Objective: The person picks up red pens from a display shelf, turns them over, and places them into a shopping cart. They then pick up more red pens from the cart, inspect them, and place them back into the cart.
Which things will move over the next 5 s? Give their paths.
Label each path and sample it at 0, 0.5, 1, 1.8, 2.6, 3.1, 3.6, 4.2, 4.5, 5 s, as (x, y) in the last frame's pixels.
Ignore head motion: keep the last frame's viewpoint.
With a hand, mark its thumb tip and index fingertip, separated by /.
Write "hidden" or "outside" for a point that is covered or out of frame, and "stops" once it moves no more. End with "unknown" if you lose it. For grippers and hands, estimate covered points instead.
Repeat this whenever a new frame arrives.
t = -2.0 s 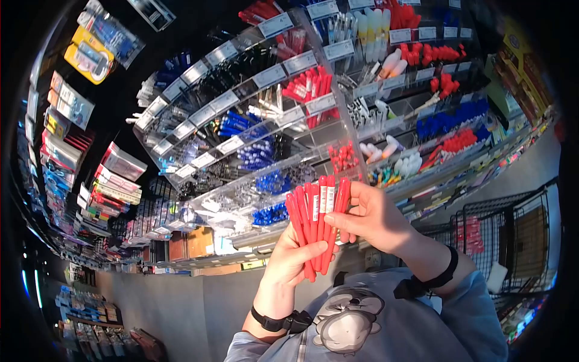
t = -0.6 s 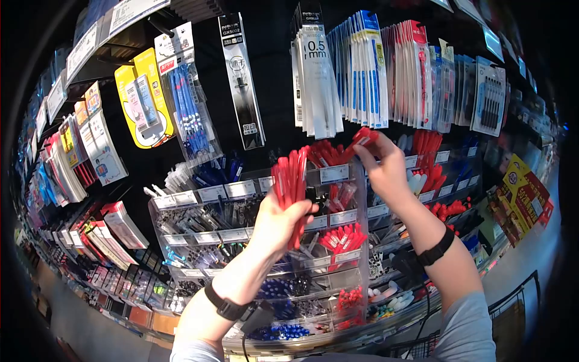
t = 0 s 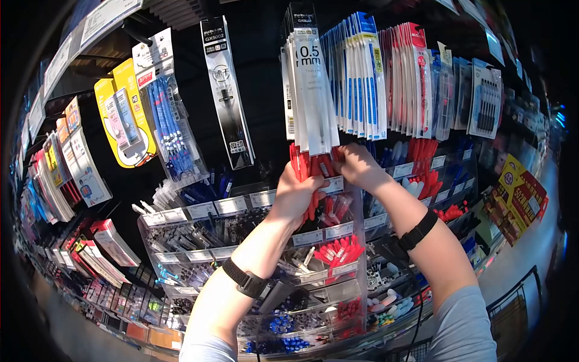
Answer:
bunch of solid red pens: (303, 176) (294, 186) (296, 258) (305, 295) (299, 291) (297, 275) (289, 196) (303, 184) stops
few solid red pens: hidden hidden hidden (326, 287) (318, 283) (332, 257) (347, 150) (327, 161) hidden hidden
left hand: (323, 178)/(319, 161) (310, 189)/(303, 177) (306, 269)/(309, 246) (313, 308)/(318, 281) (314, 299)/(309, 277) (310, 280)/(308, 269) (305, 195)/(297, 186) (317, 177)/(312, 170) (309, 177)/(306, 172) (313, 173)/(312, 166)
right hand: (334, 166)/(337, 158) (337, 162)/(333, 148) (326, 223)/(323, 216) (330, 273)/(327, 272) (315, 280)/(314, 274) (337, 247)/(333, 244) (341, 156)/(348, 148) (327, 155)/(331, 145) (336, 161)/(333, 134) (330, 169)/(322, 148)

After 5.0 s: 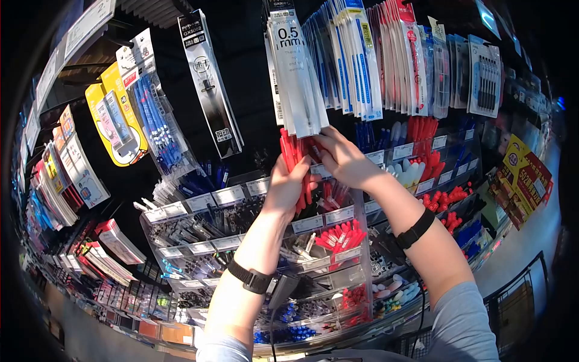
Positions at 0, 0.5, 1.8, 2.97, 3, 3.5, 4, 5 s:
bunch of solid red pens: (295, 167) (285, 165) (313, 280) (303, 282) (303, 282) (301, 278) (275, 214) (292, 154)
pair of solid red pens: hidden hidden (336, 268) (327, 268) (327, 268) (326, 264) (369, 158) (330, 138)
left hand: (307, 158)/(307, 151) (295, 155)/(293, 150) (331, 285)/(336, 270) (317, 283)/(328, 276) (317, 283)/(328, 275) (318, 279)/(327, 274) (295, 212)/(298, 202) (305, 153)/(312, 148)
right hand: (325, 153)/(315, 131) (329, 154)/(318, 129) (338, 248)/(338, 248) (341, 245)/(327, 251) (342, 244)/(328, 252) (333, 251)/(326, 258) (369, 162)/(368, 155) (341, 145)/(328, 118)

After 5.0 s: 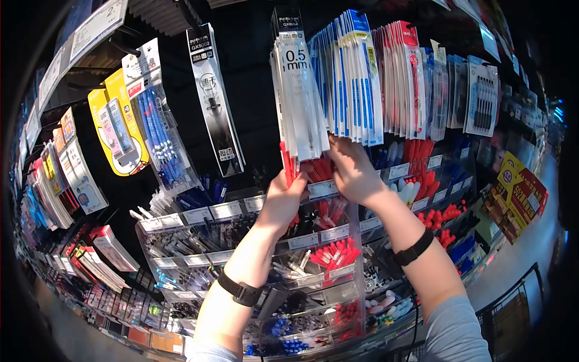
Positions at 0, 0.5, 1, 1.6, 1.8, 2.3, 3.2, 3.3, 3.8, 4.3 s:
bunch of solid red pens: (291, 174) (286, 179) (306, 273) (304, 295) (302, 299) (297, 302) (276, 219) (278, 196) (293, 178) (293, 176)
pair of solid red pens: hidden hidden (317, 271) (326, 285) (325, 291) (322, 297) (366, 182) (361, 166) (330, 151) (332, 151)
left hand: (304, 173)/(311, 167) (299, 177)/(304, 171) (320, 274)/(339, 272) (322, 298)/(331, 290) (319, 301)/(329, 293) (316, 306)/(325, 298) (293, 224)/(293, 211) (293, 201)/(286, 188) (302, 172)/(305, 168) (300, 178)/(301, 160)
right hand: (339, 166)/(328, 139) (336, 178)/(326, 147) (324, 251)/(315, 252) (333, 272)/(329, 272) (339, 272)/(337, 272) (338, 276)/(335, 281) (371, 182)/(369, 173) (359, 167)/(363, 160) (326, 151)/(337, 152) (332, 158)/(336, 135)

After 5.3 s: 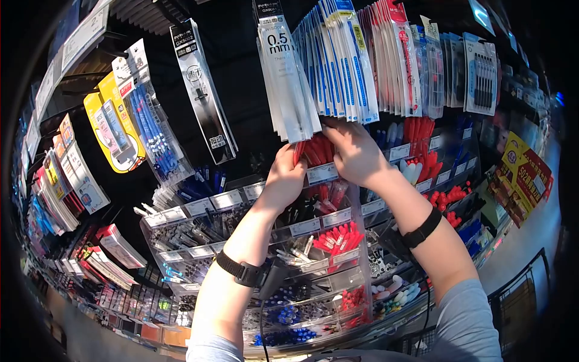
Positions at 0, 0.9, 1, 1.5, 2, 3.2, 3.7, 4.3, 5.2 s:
left hand: (302, 163)/(305, 148) (295, 132)/(309, 131) (303, 142)/(313, 138) (296, 173)/(299, 136) (311, 165)/(313, 126) (302, 205)/(300, 196) (311, 216)/(305, 203) (330, 212)/(319, 202) (319, 212)/(319, 206)
right hand: (340, 144)/(327, 125) (316, 138)/(321, 125) (312, 134)/(316, 117) (330, 154)/(322, 133) (332, 152)/(328, 127) (350, 196)/(347, 179) (361, 207)/(368, 190) (335, 218)/(348, 192) (325, 215)/(343, 183)

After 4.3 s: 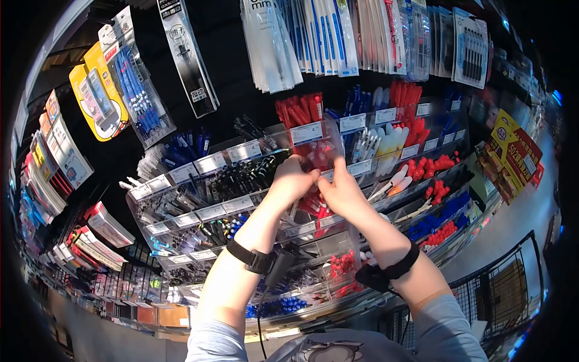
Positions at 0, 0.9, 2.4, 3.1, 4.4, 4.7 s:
bunch of clear-capped red pens: (319, 158) (310, 158) (312, 146) (323, 136) (459, 288) (501, 293)
left hand: (315, 172)/(304, 163) (303, 171)/(304, 167) (305, 157)/(313, 147) (283, 169)/(289, 150) (437, 308)/(442, 302) (484, 306)/(485, 305)
right hand: (320, 177)/(333, 151) (310, 175)/(328, 143) (311, 150)/(323, 134) (315, 136)/(324, 124) (492, 265)/(471, 254) (518, 276)/(508, 268)

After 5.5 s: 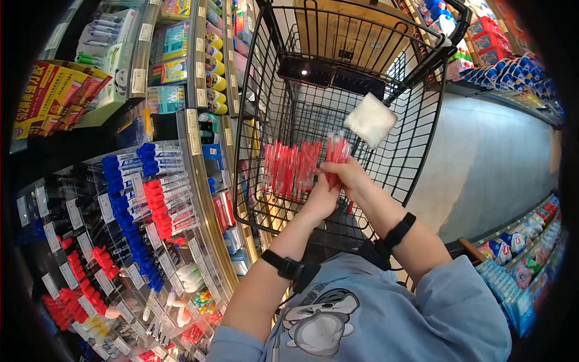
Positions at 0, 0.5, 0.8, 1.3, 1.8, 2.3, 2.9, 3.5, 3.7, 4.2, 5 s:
bunch of clear-capped red pens: (336, 160) (326, 128) (327, 123) (323, 123) (321, 125) (321, 125) (321, 125) (321, 125) (321, 125) (321, 125) hidden
single solid red pen: hidden hidden hidden hidden hidden (326, 119) (333, 113) (219, 261) (196, 307) outside outside
left hand: (342, 187)/(337, 177) (305, 173)/(295, 166) (303, 179)/(297, 172) (304, 182)/(299, 174) (307, 181)/(302, 172) (307, 183)/(302, 174) (286, 187)/(284, 177) (232, 284)/(234, 270) (217, 321)/(216, 310) outside outside
right hand: (323, 164)/(324, 160) (315, 132)/(326, 125) (316, 125)/(332, 117) (318, 129)/(335, 114) (345, 124)/(351, 117) (328, 116)/(334, 117) (326, 109)/(337, 111) (210, 244)/(204, 243) (183, 300)/(180, 293) outside outside

